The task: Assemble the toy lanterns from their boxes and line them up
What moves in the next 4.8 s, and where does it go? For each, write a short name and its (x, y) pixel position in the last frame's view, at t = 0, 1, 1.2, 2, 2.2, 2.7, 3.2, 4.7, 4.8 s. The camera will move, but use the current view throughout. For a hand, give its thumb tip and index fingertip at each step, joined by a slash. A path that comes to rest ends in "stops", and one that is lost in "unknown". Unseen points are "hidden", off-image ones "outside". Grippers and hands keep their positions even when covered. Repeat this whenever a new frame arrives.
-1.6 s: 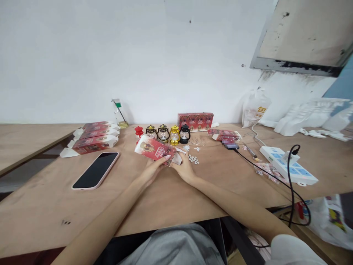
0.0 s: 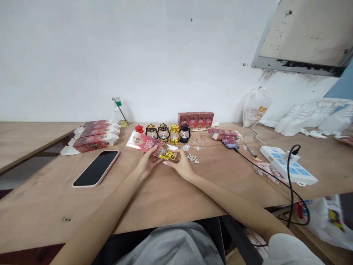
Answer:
red lantern box with white flaps: (143, 143) (140, 137) (155, 144) (158, 146) (159, 147) (155, 150) (150, 149) (149, 162) (145, 175)
gold toy lantern: (166, 153) (179, 149) (178, 150) (173, 156) (173, 156) (172, 152) stops
left hand: (158, 147)/(159, 146) (156, 147)/(145, 138) (158, 153)/(151, 139) (148, 149)/(148, 134) (149, 147)/(149, 135) (148, 144)/(149, 135) (144, 144)/(147, 135) (141, 182)/(144, 164) (145, 192)/(151, 159)
right hand: (164, 163)/(173, 153) (181, 145)/(186, 141) (181, 145)/(185, 139) (173, 156)/(173, 148) (172, 156)/(175, 152) (172, 159)/(171, 163) (167, 174)/(158, 168) (158, 178)/(165, 171) (154, 189)/(158, 178)

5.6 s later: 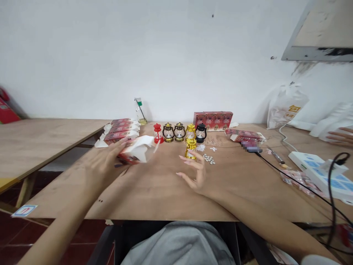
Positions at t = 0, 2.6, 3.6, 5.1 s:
red lantern box with white flaps: (134, 151) (117, 150) stops
right hand: (180, 173)/(185, 164) (181, 175)/(176, 170) (184, 179)/(177, 174) unknown

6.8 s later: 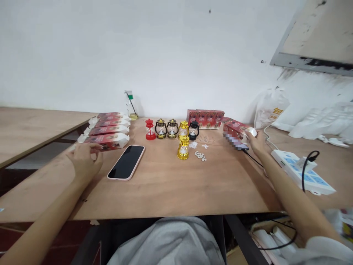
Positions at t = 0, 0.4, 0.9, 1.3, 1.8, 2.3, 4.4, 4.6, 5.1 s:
gold toy lantern: (184, 148) (184, 148) (184, 148) (184, 147) (175, 147) (175, 151) (173, 147) (161, 140) (146, 135)
left hand: (101, 151)/(100, 149) (102, 152)/(101, 149) (156, 159)/(158, 154) (190, 155)/(184, 146) (172, 148)/(171, 144) (172, 147)/(167, 150) (169, 144)/(164, 144) (156, 138)/(156, 140) (151, 136)/(149, 140)

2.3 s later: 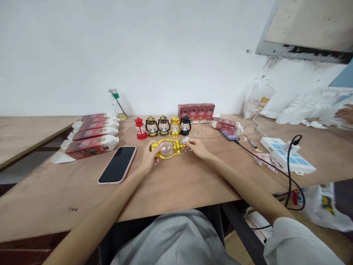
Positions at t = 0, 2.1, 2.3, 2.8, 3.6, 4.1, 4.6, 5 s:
gold toy lantern: (167, 149) (165, 146) (152, 139) (136, 135) (151, 142) (156, 150) stops
small white battery cover: hidden hidden hidden hidden (152, 144) (164, 151) stops
left hand: (164, 145)/(159, 148) (160, 143)/(155, 143) (146, 138)/(147, 140) (141, 136)/(139, 140) (162, 144)/(153, 134) (166, 152)/(164, 144) (166, 150)/(168, 144) (166, 150)/(169, 145)
right hand: (184, 144)/(186, 149) (183, 143)/(179, 150) (197, 132)/(192, 136) (213, 133)/(214, 135) (208, 131)/(210, 129) (171, 153)/(171, 158) stops

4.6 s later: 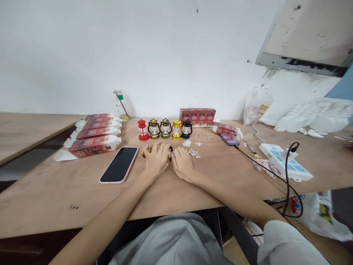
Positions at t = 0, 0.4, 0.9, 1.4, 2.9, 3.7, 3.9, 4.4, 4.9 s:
left hand: (167, 152)/(170, 146) (168, 152)/(171, 147) (165, 152)/(164, 144) (166, 153)/(164, 145) (171, 154)/(175, 153) (165, 148)/(159, 141) (165, 148)/(159, 141) (164, 147)/(158, 140) (162, 147)/(157, 140)
right hand: (173, 154)/(172, 158) (173, 155)/(172, 158) (189, 140)/(189, 140) (197, 138)/(198, 134) (173, 154)/(174, 154) (169, 177)/(174, 178) (168, 176)/(172, 176) (171, 164)/(175, 169) (176, 158)/(182, 167)

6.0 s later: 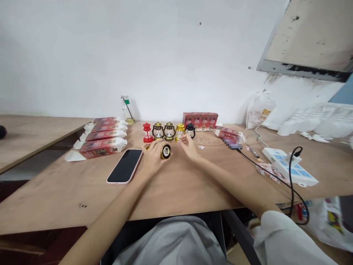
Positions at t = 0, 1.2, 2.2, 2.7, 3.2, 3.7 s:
gold toy lantern: (161, 151) (165, 152) (165, 153) (166, 149) (149, 134) (147, 135)
small button batteries: (167, 152) hidden hidden hidden (178, 162) hidden
left hand: (170, 153)/(168, 145) (174, 155)/(177, 154) (173, 157)/(178, 152) (172, 154)/(179, 148) (161, 144)/(168, 139) (159, 143)/(165, 137)
right hand: (179, 143)/(179, 141) (175, 156)/(174, 155) (175, 158)/(174, 156) (179, 155)/(176, 154) (177, 151)/(179, 154) (170, 162)/(173, 162)

